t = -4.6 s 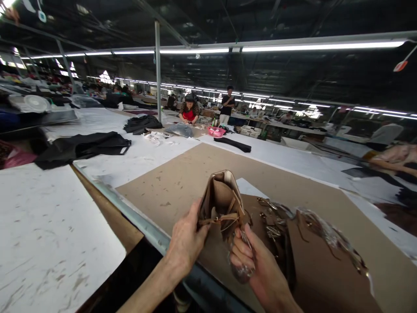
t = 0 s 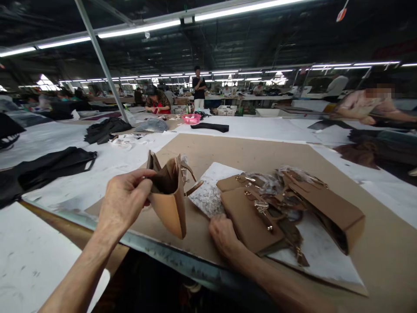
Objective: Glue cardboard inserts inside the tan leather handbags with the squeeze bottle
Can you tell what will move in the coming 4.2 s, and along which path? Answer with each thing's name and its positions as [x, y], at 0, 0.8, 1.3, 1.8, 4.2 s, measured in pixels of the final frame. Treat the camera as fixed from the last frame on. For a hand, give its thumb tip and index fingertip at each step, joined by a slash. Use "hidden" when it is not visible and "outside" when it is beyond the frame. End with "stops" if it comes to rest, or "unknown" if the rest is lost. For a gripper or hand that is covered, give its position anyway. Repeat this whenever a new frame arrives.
tan leather handbag: [167, 193] [201, 214] [199, 214] [196, 214] [197, 225]
tan leather handbag: [323, 207] [364, 204] [414, 216] [416, 226] [416, 226]
tan leather handbag: [251, 214] [273, 231] [302, 229] [303, 225] [303, 225]
glue-stained white mat: [218, 196] [246, 224] stops
left hand: [150, 183]/[155, 176] [193, 197]/[193, 197] unknown
right hand: [217, 225]/[215, 225] [225, 233]/[221, 213] [256, 218]/[249, 204] [251, 246]/[242, 234] [233, 247]/[225, 247]

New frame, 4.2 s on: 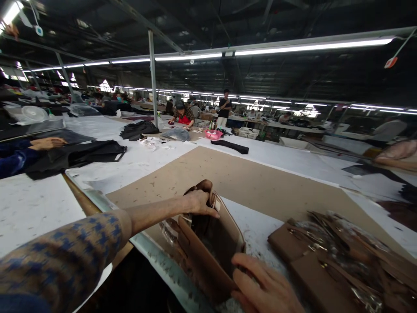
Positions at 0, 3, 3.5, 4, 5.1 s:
tan leather handbag: [207, 243] [222, 231] [226, 235] [201, 278] [167, 293]
glue squeeze bottle with green nozzle: hidden hidden [366, 285] [339, 247] [285, 241]
left hand: [220, 218]/[210, 208] [226, 204]/[222, 204] [240, 204]/[234, 205] [229, 224]/[223, 221] [203, 232]/[198, 230]

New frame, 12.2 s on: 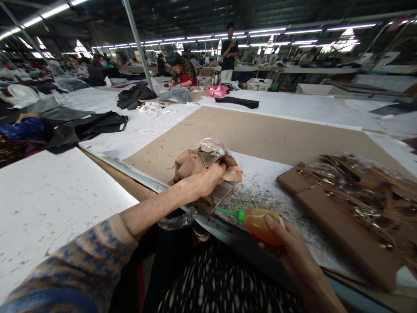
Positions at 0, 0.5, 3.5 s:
tan leather handbag: [205, 177] [205, 176] [256, 208]
glue squeeze bottle with green nozzle: [262, 224] [260, 226] [301, 152]
left hand: [219, 180]/[224, 168] [218, 180]/[224, 169] [302, 296]/[295, 290]
right hand: [267, 216]/[257, 214] [264, 216]/[256, 216] [314, 151]/[285, 149]

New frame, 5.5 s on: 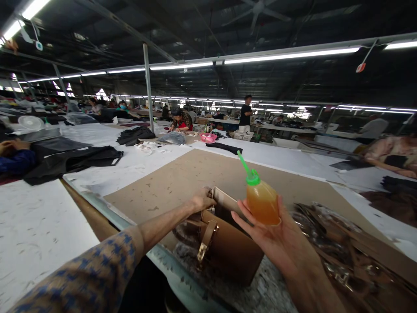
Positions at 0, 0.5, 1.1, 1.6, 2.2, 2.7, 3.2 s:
tan leather handbag: [225, 239] [223, 229] [170, 281] [158, 289] [159, 285] [163, 275] [164, 268]
glue squeeze bottle with green nozzle: [262, 202] [272, 205] [285, 240] [275, 245] [270, 251] [265, 253] [256, 275]
left hand: [219, 206]/[215, 203] [220, 192]/[220, 190] [205, 229]/[203, 223] [202, 237]/[191, 219] [199, 234]/[191, 223] [196, 231]/[193, 228] [197, 230]/[194, 228]
right hand: [275, 196]/[259, 192] [284, 200]/[265, 198] [289, 247]/[291, 219] [279, 256]/[281, 225] [274, 263]/[276, 232] [266, 261]/[269, 234] [256, 282]/[259, 249]

